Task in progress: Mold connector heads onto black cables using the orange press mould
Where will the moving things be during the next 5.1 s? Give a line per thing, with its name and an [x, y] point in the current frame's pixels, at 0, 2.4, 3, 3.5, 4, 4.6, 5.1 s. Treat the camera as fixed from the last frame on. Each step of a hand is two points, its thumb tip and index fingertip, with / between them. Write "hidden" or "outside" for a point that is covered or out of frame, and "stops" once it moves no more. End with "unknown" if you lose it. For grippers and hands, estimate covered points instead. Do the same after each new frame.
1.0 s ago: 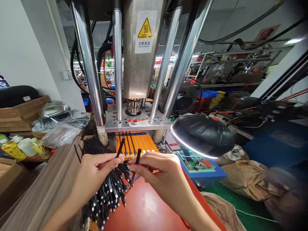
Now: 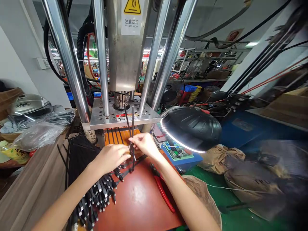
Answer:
black flat cable: hidden [64, 164] [69, 143] [121, 163] [126, 163] [128, 165] [137, 168]
black flat cable: [132, 167] [136, 162] [148, 160] [132, 174] [138, 175] [134, 162] [140, 162]
left hand: [130, 155]/[132, 150] [68, 152]/[62, 156] [75, 150]/[74, 146] [124, 164]/[127, 161] [130, 170]/[127, 168] [133, 163]/[133, 167] [142, 166]/[143, 173]
right hand: [127, 138]/[132, 145] [150, 150]/[152, 155] [152, 154]/[151, 162] [130, 151]/[132, 166] [132, 156]/[136, 168] [135, 151]/[136, 164] [143, 136]/[144, 146]

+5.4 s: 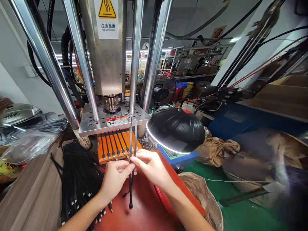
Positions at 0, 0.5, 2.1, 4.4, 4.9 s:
black flat cable: [131, 160] [137, 163] [130, 139] [128, 145] [128, 145]
black flat cable: [135, 160] [143, 157] [135, 141] [133, 143] [133, 143]
left hand: [136, 165]/[138, 170] [142, 176]/[142, 186] [135, 160]/[136, 151] unknown
right hand: [130, 157]/[133, 169] [135, 160]/[137, 171] [140, 150]/[139, 148] [180, 226]/[181, 206] [179, 226]/[180, 205]

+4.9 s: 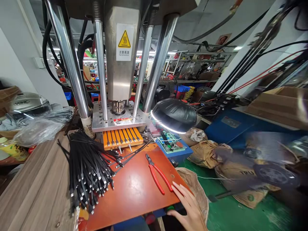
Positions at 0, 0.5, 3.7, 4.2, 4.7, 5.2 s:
black flat cable: hidden hidden [173, 177] [127, 157] [131, 157] [131, 157]
right hand: [170, 203]/[173, 186] [160, 165]/[155, 157] [184, 169]/[175, 172] [141, 150]/[139, 154] [142, 155]/[141, 159] [147, 150]/[143, 151]

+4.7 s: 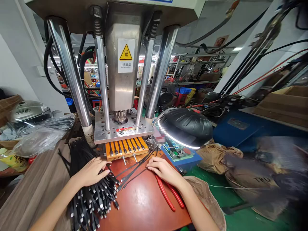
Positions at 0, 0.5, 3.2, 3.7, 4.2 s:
bunch of black cables: hidden hidden [126, 142] [136, 153] [128, 165]
left hand: [109, 170]/[110, 168] [106, 171]/[110, 170] [109, 132]/[111, 135] [140, 155]/[137, 143] [111, 174]/[110, 175]
right hand: [149, 167]/[147, 170] [154, 161]/[149, 161] unknown

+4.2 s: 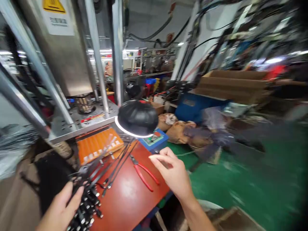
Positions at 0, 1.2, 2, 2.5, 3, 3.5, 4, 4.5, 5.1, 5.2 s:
bunch of black cables: [89, 173] [59, 200] outside outside outside stops
black flat cable: hidden hidden hidden hidden hidden [32, 180] [9, 175] [22, 198] [35, 201] [54, 177]
black flat cable: hidden hidden hidden hidden hidden [120, 168] [117, 166] [86, 179] [60, 193] [59, 179]
left hand: [79, 187]/[83, 186] [62, 211]/[67, 204] outside/[18, 227] outside [44, 172]/[38, 181] [30, 176]/[31, 176] [9, 164]/[15, 156] [37, 171]/[46, 160] [56, 162]/[54, 167] [49, 142]/[51, 145]

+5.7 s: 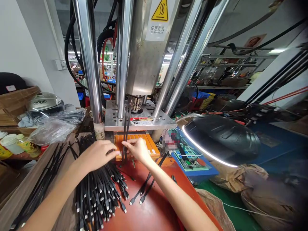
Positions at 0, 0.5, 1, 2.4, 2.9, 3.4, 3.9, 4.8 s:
black flat cable: [124, 133] [122, 142] [121, 138] [122, 143] [122, 143] [122, 143] [122, 143] hidden
black flat cable: [128, 133] [126, 136] [125, 138] [127, 143] [127, 143] [127, 143] [127, 143] hidden
black flat cable: hidden hidden hidden hidden [95, 142] [110, 149] [126, 148] [146, 167]
black flat cable: [146, 182] [146, 182] [146, 182] [147, 182] [146, 180] [148, 177] [147, 181] [149, 162]
left hand: [119, 150]/[119, 149] [119, 166]/[124, 153] [127, 155]/[123, 142] unknown

